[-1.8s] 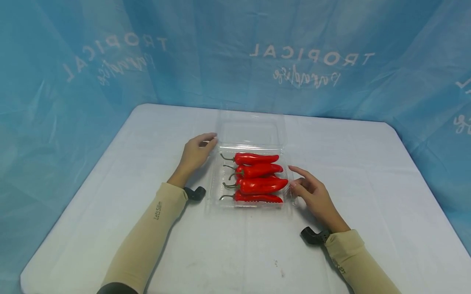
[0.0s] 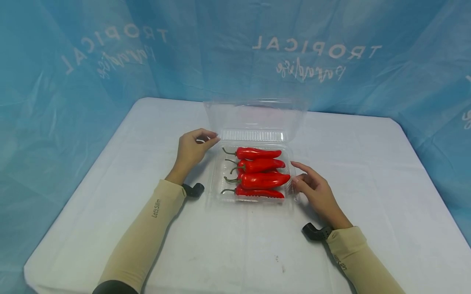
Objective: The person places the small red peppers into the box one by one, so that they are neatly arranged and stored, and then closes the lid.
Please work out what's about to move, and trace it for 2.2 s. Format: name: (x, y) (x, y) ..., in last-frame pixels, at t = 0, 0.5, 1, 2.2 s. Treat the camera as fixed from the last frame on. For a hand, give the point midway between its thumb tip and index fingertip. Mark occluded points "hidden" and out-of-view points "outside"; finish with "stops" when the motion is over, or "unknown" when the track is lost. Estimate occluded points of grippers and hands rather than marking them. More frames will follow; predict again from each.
clear plastic box lid: (255, 119) (256, 128) (257, 145) (254, 170)

